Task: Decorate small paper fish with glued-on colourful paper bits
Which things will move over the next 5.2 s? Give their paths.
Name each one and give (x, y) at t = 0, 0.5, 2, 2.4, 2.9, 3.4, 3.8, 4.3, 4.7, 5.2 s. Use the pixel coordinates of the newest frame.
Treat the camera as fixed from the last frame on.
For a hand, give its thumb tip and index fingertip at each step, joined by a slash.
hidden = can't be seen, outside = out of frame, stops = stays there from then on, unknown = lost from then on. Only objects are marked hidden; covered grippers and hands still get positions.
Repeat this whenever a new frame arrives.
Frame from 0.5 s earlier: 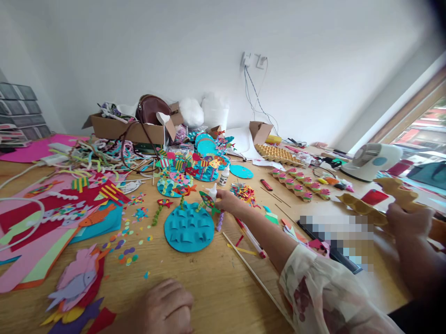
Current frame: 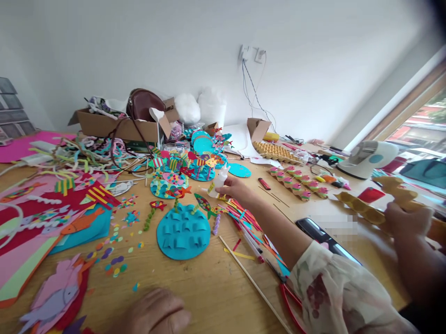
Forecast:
red decorated paper fish on a green stem: (158, 205) (158, 205) (158, 205) (152, 203) (175, 226) (183, 249) (177, 260) (146, 208) (158, 205) (157, 204)
small translucent glue bottle: (220, 180) (211, 192) stops
right hand: (216, 190)/(215, 187) (210, 203)/(208, 197) outside outside (195, 306)/(187, 309) (163, 294)/(169, 302) (158, 304)/(168, 310) outside outside (276, 291)/(267, 296)

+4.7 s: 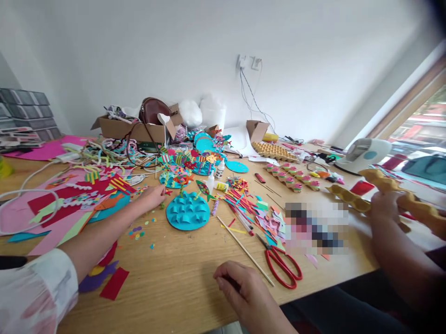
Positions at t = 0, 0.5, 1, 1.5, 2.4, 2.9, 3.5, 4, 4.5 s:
yellow paper strip: (237, 231) (237, 231) (237, 231) (237, 231) (237, 231) (237, 231) (242, 218) (220, 207) (181, 235)
left hand: (167, 196)/(164, 198) (171, 199)/(165, 205) (167, 236)/(171, 239) unknown
right hand: (220, 279)/(214, 287) (257, 247)/(252, 252) (251, 257)/(250, 262) (253, 255)/(253, 260) (246, 243)/(247, 246) (246, 231)/(243, 234) (261, 229)/(256, 232) (237, 221)/(229, 225) (215, 247)/(206, 248)

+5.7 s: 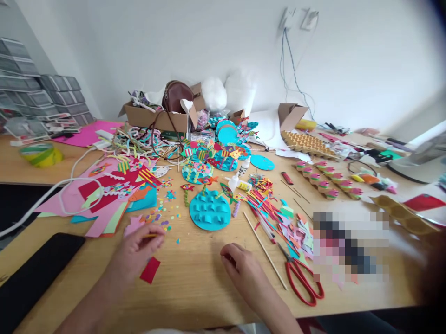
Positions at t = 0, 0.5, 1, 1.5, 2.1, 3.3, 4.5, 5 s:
yellow paper strip: (153, 235) (194, 265) (198, 260) (200, 267) (195, 271) stops
stack of coloured paper fish: (135, 227) (135, 227) (135, 227) (136, 237) (135, 231) (133, 229) (129, 229) (125, 232)
left hand: (162, 236)/(162, 234) (198, 266)/(207, 270) (193, 262)/(202, 256) (133, 245)/(137, 233) (127, 232)/(132, 225) (135, 235)/(136, 219) (114, 229)/(120, 219) (116, 226)/(119, 224)
right hand: (229, 256)/(222, 260) (216, 273)/(209, 270) (206, 263)/(204, 268) (212, 249)/(205, 250) (139, 242)/(136, 234) (138, 241)/(142, 224) (150, 225)/(148, 218) (143, 225)/(144, 217)

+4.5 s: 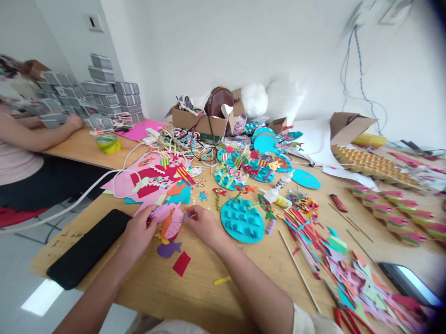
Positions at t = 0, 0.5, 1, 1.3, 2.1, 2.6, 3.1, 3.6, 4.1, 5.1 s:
pink paper fish: (176, 221) (173, 220) (174, 219) (179, 212) (197, 201) (222, 224) (233, 235) (245, 235) (242, 237) (251, 230)
dark purple paper fish: (167, 250) (167, 250) (167, 250) (167, 250) (167, 250) (167, 250) (167, 250) (167, 250) (170, 252) (167, 227)
left hand: (157, 217)/(160, 209) (160, 215)/(161, 213) (158, 216)/(158, 216) (162, 218)/(161, 219) (158, 218)/(165, 214) (172, 232)/(172, 221) (167, 227)/(172, 217) (167, 246)/(175, 238) (169, 251)/(170, 255) (205, 246)/(210, 246)
right hand: (185, 220)/(183, 213) (178, 219)/(179, 211) (179, 214)/(177, 220) (178, 218)/(176, 215) (194, 207)/(192, 202) (218, 226)/(218, 228) (230, 237)/(229, 243) (244, 236)/(239, 238) (240, 236)/(237, 240) (248, 231)/(244, 238)

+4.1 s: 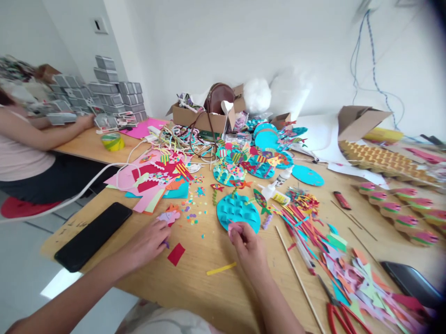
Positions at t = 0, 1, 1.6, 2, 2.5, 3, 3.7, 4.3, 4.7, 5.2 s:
yellow paper strip: (222, 269) (222, 269) (222, 269) (222, 269) (216, 264) (199, 243) stops
pink paper fish: (235, 230) (243, 223) (245, 234) (260, 251) (256, 257) (245, 242) (235, 247) (245, 269) (249, 270) (252, 268)
dark purple paper fish: (166, 243) (164, 219) stops
white glue bottle with dark label: (284, 175) (284, 175) (284, 175) (284, 175) (284, 175) (284, 175) (284, 175) (284, 175) (284, 175) (308, 172)
left hand: (165, 242)/(166, 246) (198, 238)/(204, 238) (231, 230)/(232, 235) (224, 248)/(232, 247) (204, 252)/(211, 261) (241, 251)/(242, 251) (240, 247)/(239, 254) (222, 270)/(239, 273) (230, 270)/(243, 273) (234, 271)/(244, 274)
right hand: (232, 230)/(230, 233) (240, 224)/(236, 231) (250, 238)/(250, 236) (272, 252)/(272, 258) (269, 260)/(268, 263) (250, 259)/(249, 259) (245, 251)/(244, 255) (260, 267)/(255, 267) (297, 221)/(293, 216) unknown

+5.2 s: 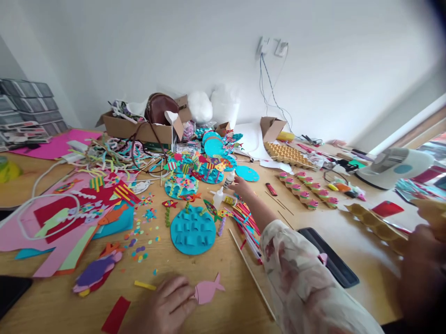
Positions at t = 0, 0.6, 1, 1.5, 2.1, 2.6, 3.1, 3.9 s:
white glue bottle with dark label: (243, 176) (271, 167) (266, 280) (208, 299) (251, 282) (220, 285) (219, 284) (215, 285)
left hand: (188, 306)/(201, 302) outside/(206, 298) (198, 317)/(206, 283) (211, 302)/(211, 277) (196, 295)/(201, 298) (191, 320)/(202, 299) (191, 321)/(202, 299) (190, 319)/(198, 306)

